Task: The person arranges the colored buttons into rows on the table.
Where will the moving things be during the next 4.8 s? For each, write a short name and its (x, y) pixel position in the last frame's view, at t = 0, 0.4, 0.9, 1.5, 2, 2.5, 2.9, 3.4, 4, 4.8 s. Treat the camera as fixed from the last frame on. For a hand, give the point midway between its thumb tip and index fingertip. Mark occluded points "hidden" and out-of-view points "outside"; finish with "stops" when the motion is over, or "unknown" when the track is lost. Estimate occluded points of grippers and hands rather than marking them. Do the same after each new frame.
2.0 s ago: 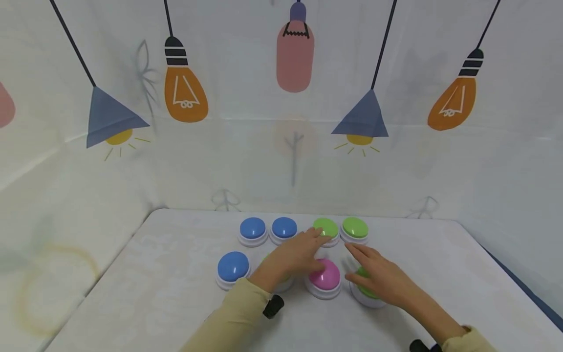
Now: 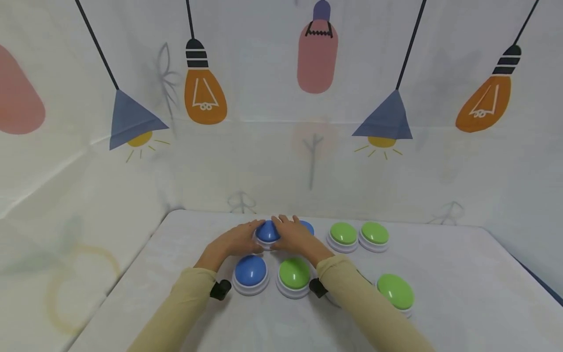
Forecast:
blue button with white base: (268, 234) (267, 233) (267, 234) (268, 231) (271, 231) (269, 251) (267, 273) (255, 302) (237, 321) (236, 322)
left hand: (264, 237) (263, 237) (264, 238) (263, 235) (265, 235) (265, 254) (263, 277) (252, 306) (236, 328) (232, 328)

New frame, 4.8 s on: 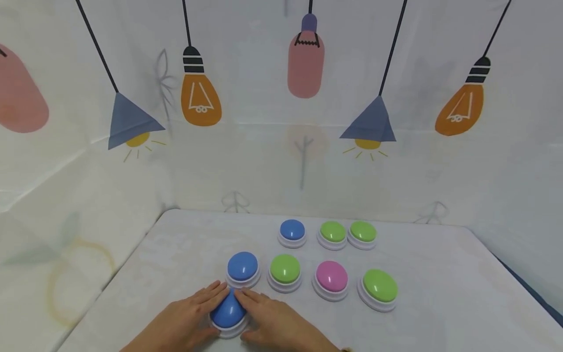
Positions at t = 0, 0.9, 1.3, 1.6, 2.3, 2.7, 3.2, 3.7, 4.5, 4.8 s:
left hand: (224, 317) (228, 304) (239, 287) (256, 264) (288, 230) (291, 226) (290, 226) (291, 231) stops
right hand: (235, 322) (247, 291) (265, 267) (275, 257) (299, 229) (297, 225) (296, 230) stops

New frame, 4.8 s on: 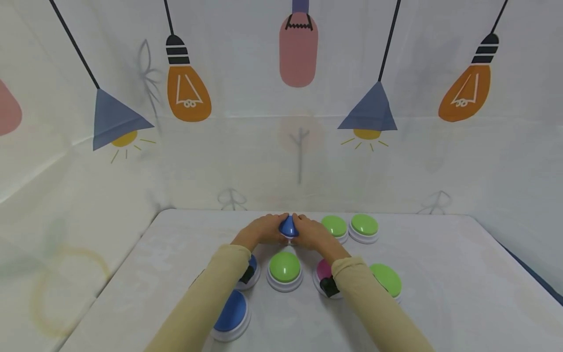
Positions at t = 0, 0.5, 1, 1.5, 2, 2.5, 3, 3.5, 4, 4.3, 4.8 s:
blue button with white base: (289, 229) (289, 229) (290, 228) (292, 228) (292, 222) (289, 232) (288, 248) (286, 276) (285, 305) (284, 316) (282, 323)
left hand: (289, 230) (288, 230) (289, 228) (291, 229) (290, 224) (287, 233) (286, 249) (285, 279) (283, 308) (284, 320) unknown
right hand: (292, 230) (292, 230) (293, 227) (295, 228) (295, 224) (294, 233) (293, 251) (291, 281) (287, 309) (284, 321) (281, 328)

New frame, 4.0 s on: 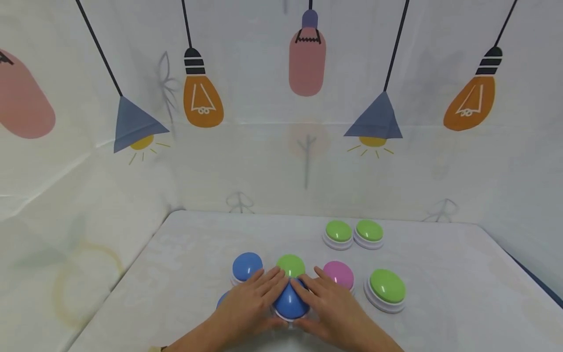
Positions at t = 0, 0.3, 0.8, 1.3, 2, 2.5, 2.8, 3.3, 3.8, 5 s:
blue button with white base: (290, 302) (289, 313) (288, 320) stops
left hand: (288, 307) (289, 318) unknown
right hand: (292, 308) (289, 319) (286, 326) (289, 329) (287, 331) (286, 329) (286, 330) (290, 326) (307, 305) (343, 241)

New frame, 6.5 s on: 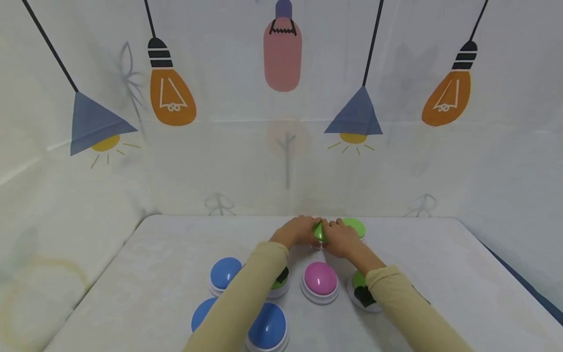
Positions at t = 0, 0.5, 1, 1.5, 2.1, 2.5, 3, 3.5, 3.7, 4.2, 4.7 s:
green button with white base: (320, 234) (320, 234) (320, 235) (319, 235) (318, 235) (317, 234) (320, 229) (321, 231) (321, 234) (323, 243) (327, 254)
left hand: (324, 236) (324, 236) (323, 236) (323, 238) (320, 238) (319, 238) (323, 235) (324, 234) (323, 236) (324, 246) (329, 256)
right hand: (325, 234) (326, 234) (325, 234) (325, 235) (322, 235) (320, 235) (323, 231) (325, 233) (326, 236) (328, 247) (334, 258)

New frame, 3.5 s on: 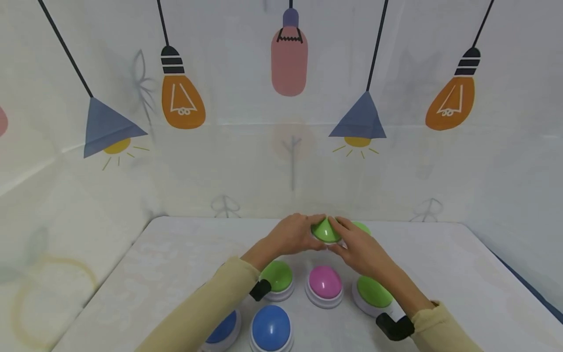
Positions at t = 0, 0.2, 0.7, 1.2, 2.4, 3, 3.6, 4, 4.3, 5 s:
green button with white base: (326, 233) (327, 235) (328, 244) (332, 254) (341, 307) (339, 330) (335, 339) stops
left hand: (329, 236) (328, 238) (329, 247) (334, 257) (343, 311) (341, 335) (336, 345) (335, 342) (332, 340) (336, 343)
right hand: (330, 235) (331, 237) (333, 248) (339, 259) (343, 313) (339, 335) (331, 348) (334, 349) (335, 350) (339, 347)

